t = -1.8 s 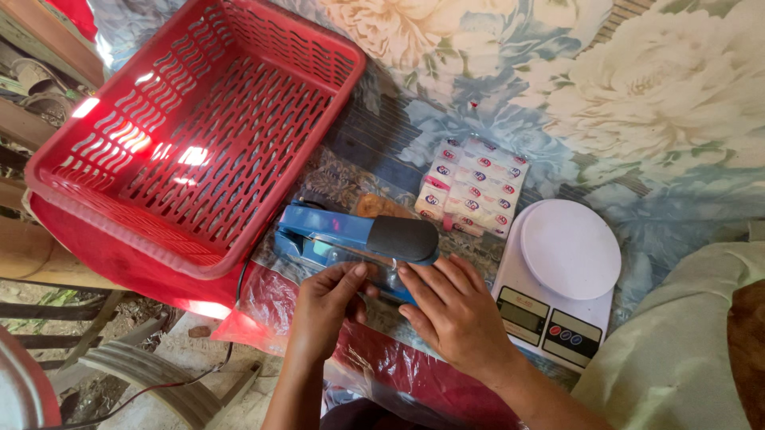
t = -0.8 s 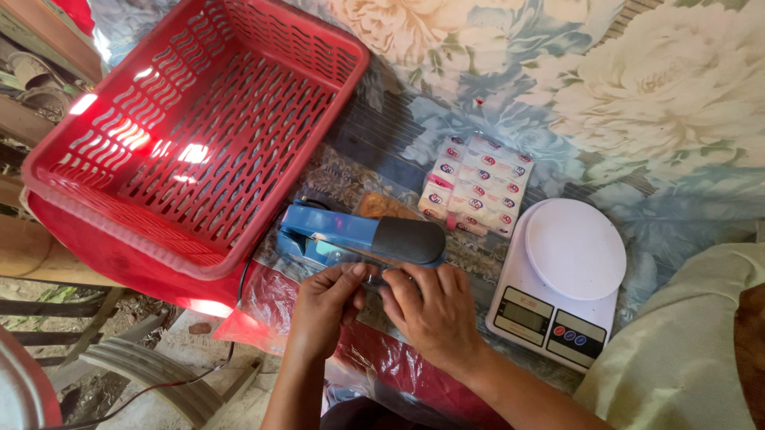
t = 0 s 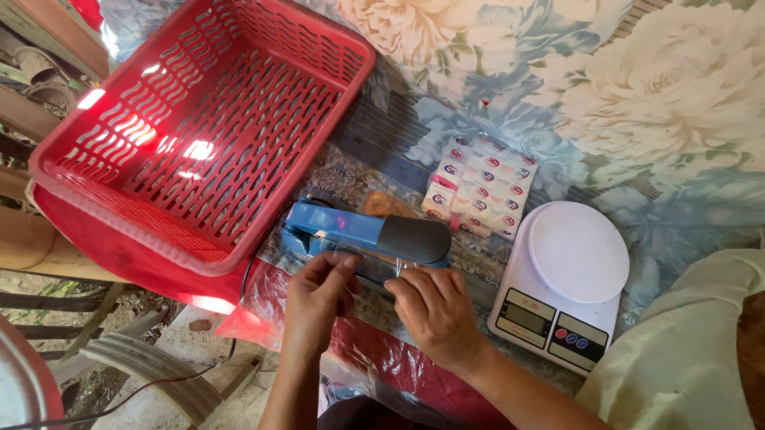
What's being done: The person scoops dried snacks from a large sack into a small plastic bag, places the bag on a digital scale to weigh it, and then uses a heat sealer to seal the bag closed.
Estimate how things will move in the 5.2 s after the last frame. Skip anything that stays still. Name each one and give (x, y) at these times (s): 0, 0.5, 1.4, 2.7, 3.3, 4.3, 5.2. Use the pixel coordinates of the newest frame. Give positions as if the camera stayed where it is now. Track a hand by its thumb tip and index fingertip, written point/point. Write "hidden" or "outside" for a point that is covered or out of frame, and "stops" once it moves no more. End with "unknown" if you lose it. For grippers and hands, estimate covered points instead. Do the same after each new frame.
left hand: (347, 259)/(355, 264) (328, 246)/(339, 256) (337, 258)/(349, 267) (335, 250)/(344, 257) (340, 260)/(352, 266) (360, 273)/(370, 272) (353, 279)/(359, 278)
right hand: (398, 295)/(394, 281) (397, 299)/(393, 283) (383, 292)/(405, 257) (396, 285)/(388, 269) (405, 297)/(391, 281) (430, 304)/(430, 275) (316, 346)/(330, 262)

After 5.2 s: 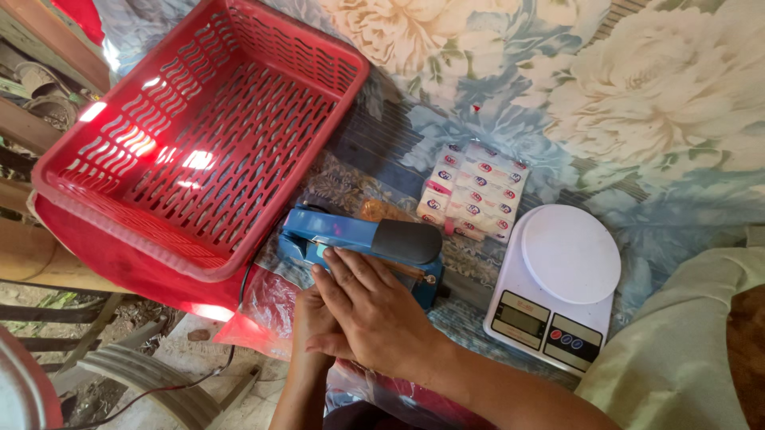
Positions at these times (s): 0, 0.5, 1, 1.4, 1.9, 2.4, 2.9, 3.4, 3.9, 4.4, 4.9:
small clear plastic bag of dried snacks: (382, 211) (384, 211) (367, 260) (367, 262) (367, 221) (366, 211) stops
right hand: (309, 349)/(321, 267) (307, 359)/(310, 291) (359, 225)/(357, 180) (374, 250)/(359, 198) (384, 255)/(369, 206) (385, 257)/(370, 210) stops

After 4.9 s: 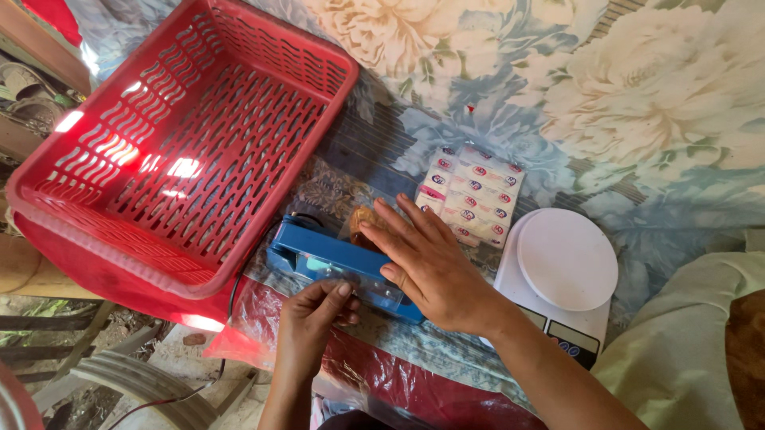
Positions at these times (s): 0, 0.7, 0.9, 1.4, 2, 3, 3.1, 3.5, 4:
small clear plastic bag of dried snacks: (360, 221) (356, 221) (359, 231) (367, 217) (370, 218) (369, 210) (367, 211) (366, 216) (375, 219)
right hand: (383, 270)/(366, 224) (377, 271)/(361, 227) (378, 261)/(359, 223) (429, 157)/(419, 158) (379, 219)/(371, 221) (384, 216)/(382, 205) (384, 215)/(380, 208) (384, 216)/(379, 211) (395, 312)/(405, 284)

